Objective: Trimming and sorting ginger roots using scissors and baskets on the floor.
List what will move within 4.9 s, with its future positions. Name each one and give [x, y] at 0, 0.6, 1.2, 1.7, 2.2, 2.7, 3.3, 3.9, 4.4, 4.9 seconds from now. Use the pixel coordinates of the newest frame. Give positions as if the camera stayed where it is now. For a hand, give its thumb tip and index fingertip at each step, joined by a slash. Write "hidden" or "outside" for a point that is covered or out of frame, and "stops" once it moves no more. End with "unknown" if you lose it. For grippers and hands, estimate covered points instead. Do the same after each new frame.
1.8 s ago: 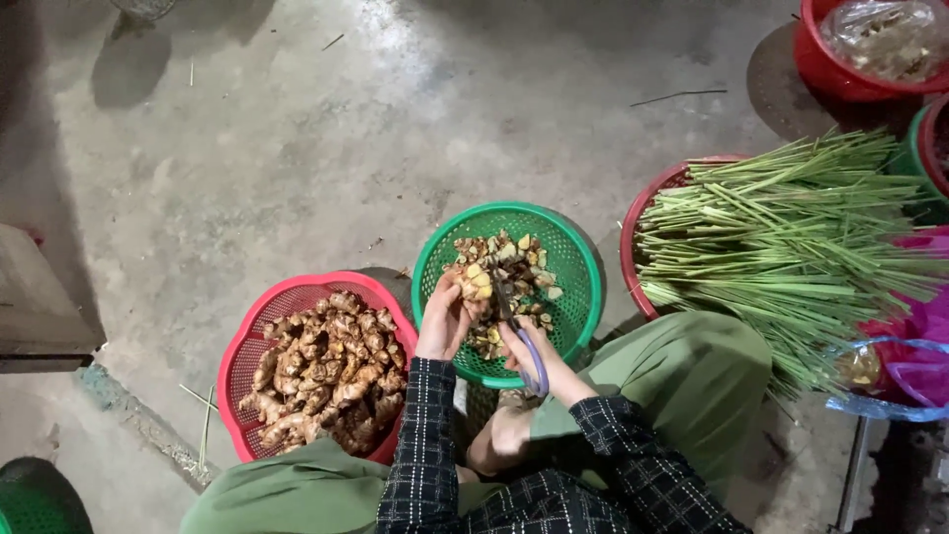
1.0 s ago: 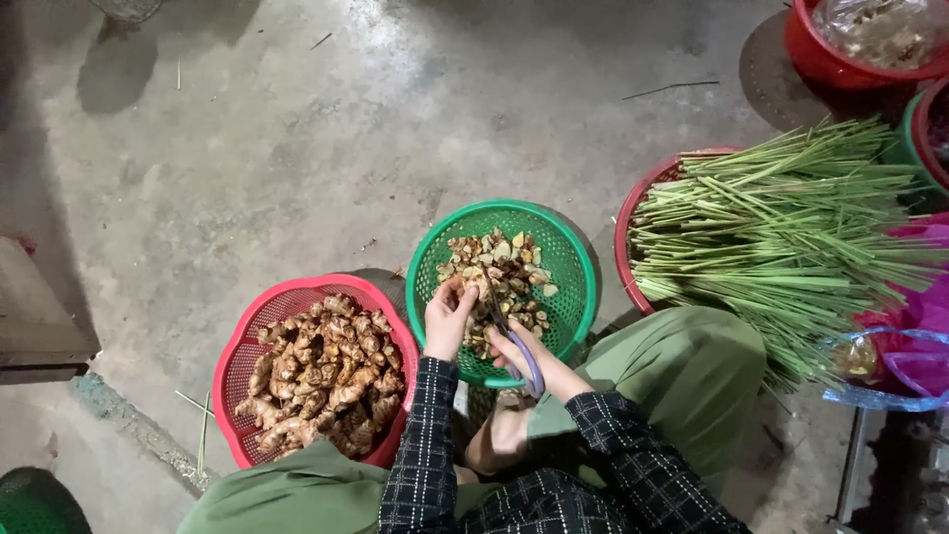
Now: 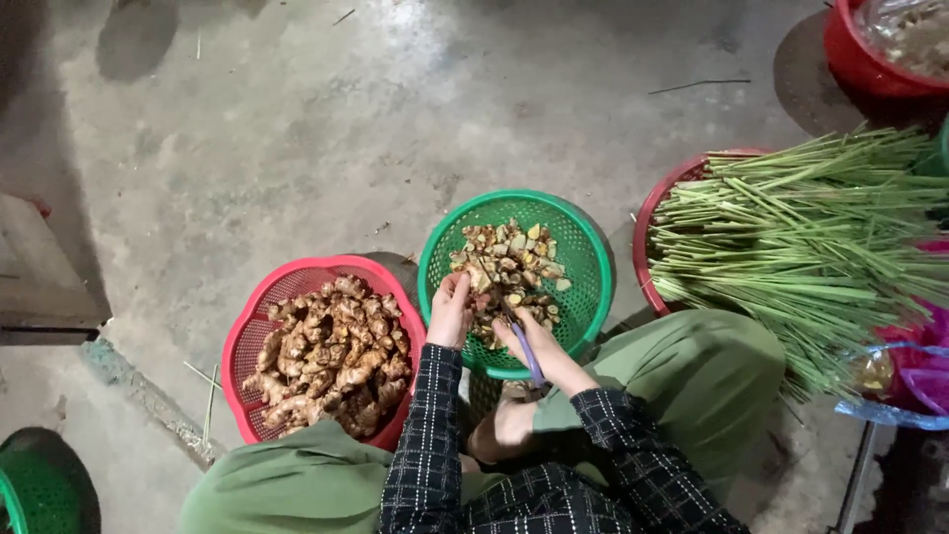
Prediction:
purple-handled scissors: [516, 328] [519, 327] [518, 327] [515, 335] [509, 323] [517, 327] [592, 241] [539, 265] [532, 285] [517, 303]
large knobby ginger root: hidden hidden hidden hidden hidden hidden [323, 417] [334, 418] [346, 343] [435, 313]
left hand: [464, 275]/[466, 276] [474, 285]/[472, 277] [477, 289]/[475, 275] [469, 287]/[465, 279] [481, 285]/[471, 273] [480, 288]/[473, 282] [601, 396]/[598, 358] [380, 366]/[364, 366] [354, 332]/[349, 323] [434, 315]/[429, 312]
right hand: [491, 322]/[510, 313] [504, 328]/[514, 336] [495, 319]/[511, 317] [496, 339]/[508, 352] [489, 319]/[501, 324] [501, 325]/[506, 331] [568, 247]/[565, 256] [518, 275]/[518, 280] [509, 289]/[517, 285] [498, 308]/[501, 304]

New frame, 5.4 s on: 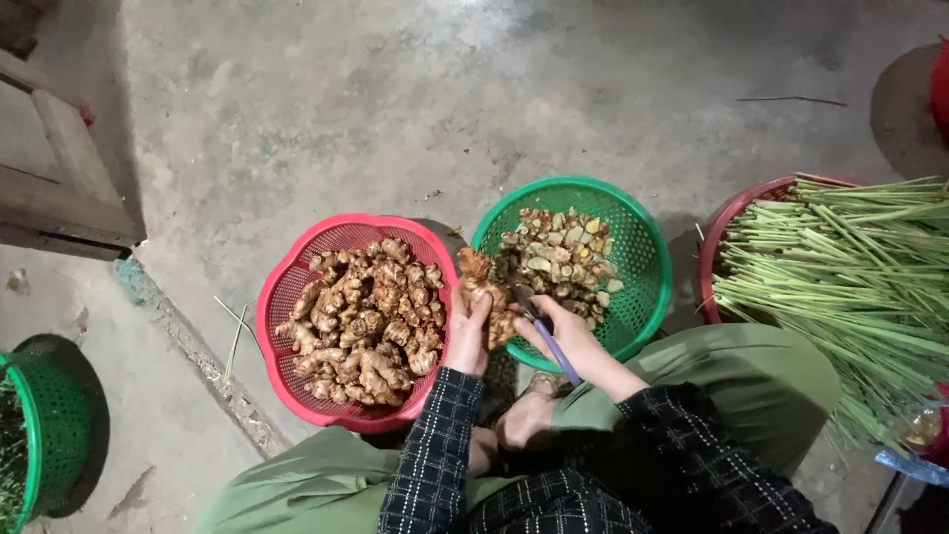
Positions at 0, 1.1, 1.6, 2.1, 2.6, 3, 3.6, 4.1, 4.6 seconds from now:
purple-handled scissors: [537, 322] [562, 329] [551, 324] [551, 334] [549, 323] [551, 330] [551, 326] [544, 335] [544, 322]
large knobby ginger root: [483, 294] [501, 310] [520, 306] [511, 299] [519, 298] [494, 286] [518, 294] [487, 281] [500, 290]
left hand: [495, 289]/[467, 272] [498, 300]/[491, 289] [527, 304]/[509, 292] [512, 299]/[491, 279] [521, 301]/[500, 279] [496, 293]/[473, 279] [511, 300]/[500, 286] [466, 274]/[462, 277] [467, 268]/[467, 275]
right hand: [515, 324]/[529, 306] [540, 333]/[554, 333] [528, 322]/[548, 317] [535, 331]/[552, 334] [530, 326]/[549, 321] [534, 331]/[546, 340] [529, 329]/[537, 339] [525, 339]/[538, 348] [528, 318]/[544, 320]

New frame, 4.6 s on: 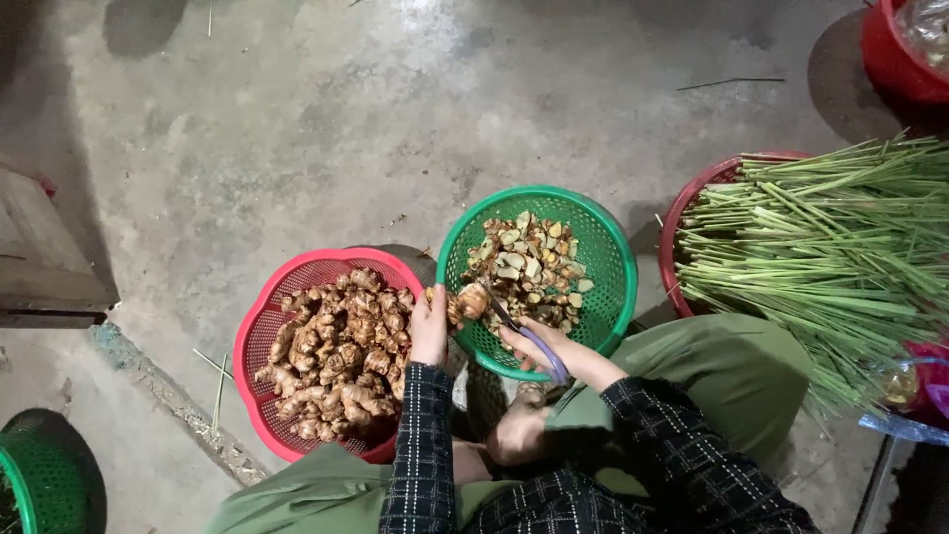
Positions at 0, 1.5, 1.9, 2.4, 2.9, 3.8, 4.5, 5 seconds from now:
purple-handled scissors: [519, 328] [517, 329] [512, 347] [508, 332] [516, 349] [518, 340] [507, 329] [509, 327]
left hand: [438, 285]/[441, 292] [473, 293]/[464, 298] [421, 282]/[425, 291] [441, 278]/[440, 284] [449, 281]/[454, 299] [457, 280]/[460, 297] [451, 280]/[450, 285] [475, 295]/[464, 293]
right hand: [500, 327]/[521, 325] [501, 326]/[512, 330] [494, 349]/[510, 358] [495, 335]/[512, 329] [504, 359]/[510, 365] [501, 347]/[509, 355] [491, 328]/[514, 325] [494, 324]/[510, 326]

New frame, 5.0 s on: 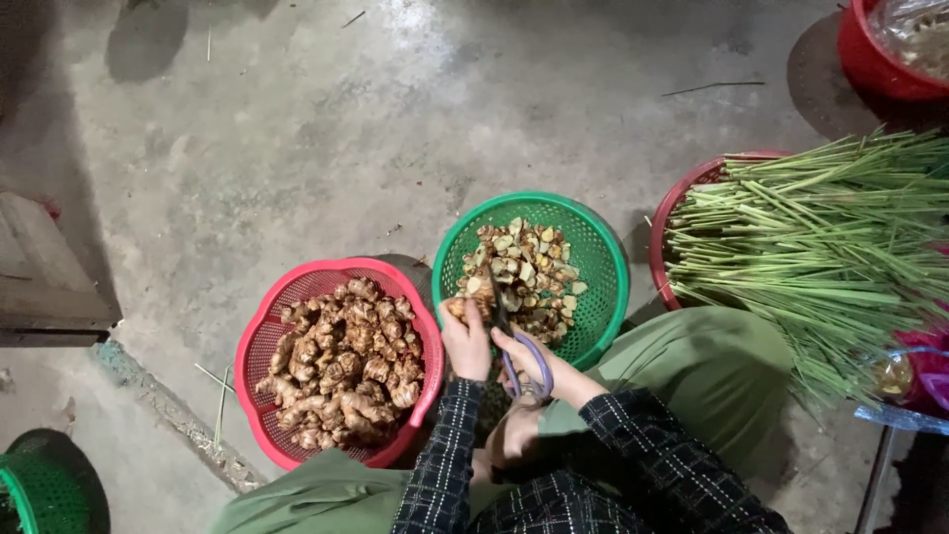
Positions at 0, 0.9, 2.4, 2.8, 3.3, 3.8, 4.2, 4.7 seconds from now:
purple-handled scissors: [507, 332] [505, 342] [508, 341] [507, 345] [511, 345] [515, 343] [483, 351] [483, 373]
large knobby ginger root: [464, 306] [465, 311] [466, 302] [464, 303] [464, 301] [439, 314] [429, 332] [414, 354]
left hand: [473, 302]/[462, 300] [445, 287]/[454, 307] [451, 284]/[457, 298] [453, 280]/[448, 286] [463, 293]/[458, 298] [415, 288]/[434, 301] [391, 302]/[409, 301] [382, 347]/[397, 348]
right hand: [492, 329]/[509, 331] [486, 342]/[506, 339] [490, 343]/[510, 340] [486, 346]/[509, 342] [496, 352]/[503, 358] [489, 351]/[514, 351] [467, 365]/[491, 330] [466, 385]/[487, 377]

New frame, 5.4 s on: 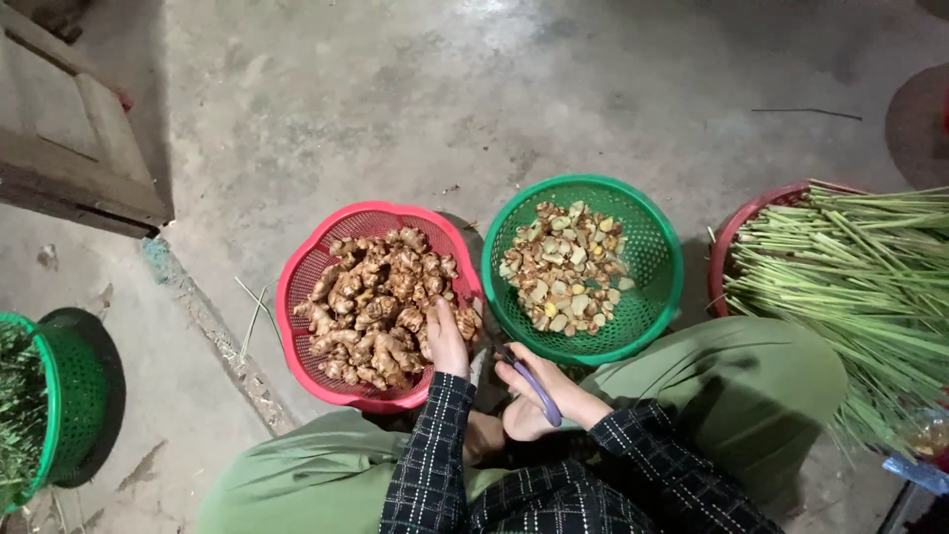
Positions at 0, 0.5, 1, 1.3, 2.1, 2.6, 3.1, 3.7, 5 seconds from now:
purple-handled scissors: [517, 366] [545, 353] [540, 325] [553, 293] [673, 263] [663, 269] [657, 268] [645, 274] [552, 311]
large knobby ginger root: [464, 322] [495, 297] [505, 273] hidden hidden hidden hidden hidden [516, 269]
left hand: [442, 297]/[437, 302] [486, 272]/[488, 284] [494, 244]/[485, 246] [526, 221]/[515, 227] [492, 261]/[489, 266] [508, 267]/[504, 271] [446, 202]/[457, 180] [554, 332]/[553, 322] [532, 270]/[511, 251]
right hand: [497, 367]/[498, 357] [530, 355]/[532, 366] [520, 329]/[524, 328] [543, 291]/[534, 299] [650, 258]/[644, 272] [640, 265]/[638, 276] [631, 265]/[631, 277] [621, 276]/[620, 281] [538, 304]/[542, 312]

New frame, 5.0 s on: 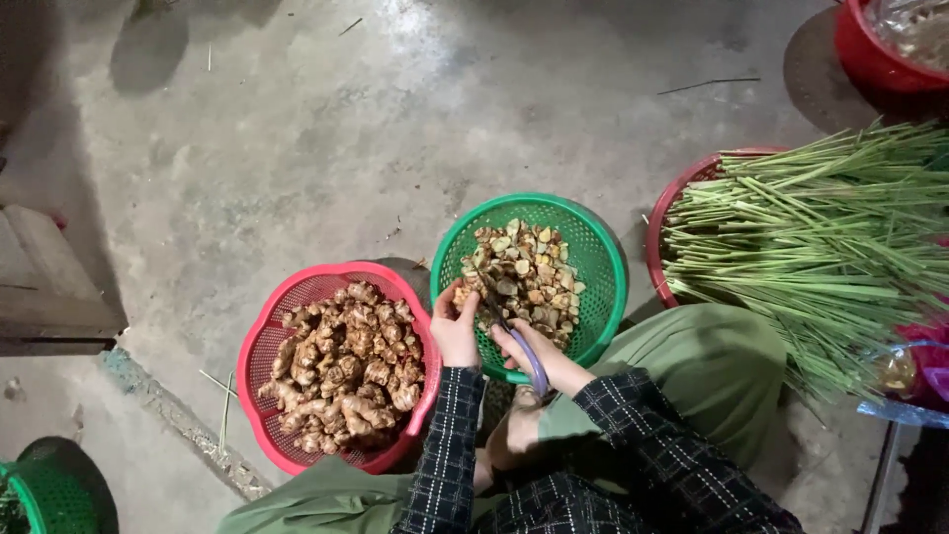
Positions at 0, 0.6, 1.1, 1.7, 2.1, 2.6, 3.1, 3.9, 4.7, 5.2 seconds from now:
large knobby ginger root: [464, 298] [467, 298] [465, 289] [471, 303] [449, 291] [472, 295] [456, 295] [472, 298] [423, 280] [477, 303]
left hand: [478, 296]/[455, 282] [482, 305]/[462, 292] [451, 297]/[447, 289] [462, 305]/[464, 298] [440, 296]/[433, 291] [477, 298]/[463, 300] [462, 302]/[450, 306] [481, 309]/[470, 294] [426, 290]/[415, 281] [482, 302]/[473, 300]
right hand: [490, 328]/[503, 331] [498, 347]/[499, 352] [485, 333]/[502, 330] [494, 349]/[499, 351] [489, 344]/[496, 354] [485, 331]/[510, 331] [492, 355]/[498, 362] [491, 343]/[500, 341] [497, 351]/[504, 359] [488, 328]/[505, 331]

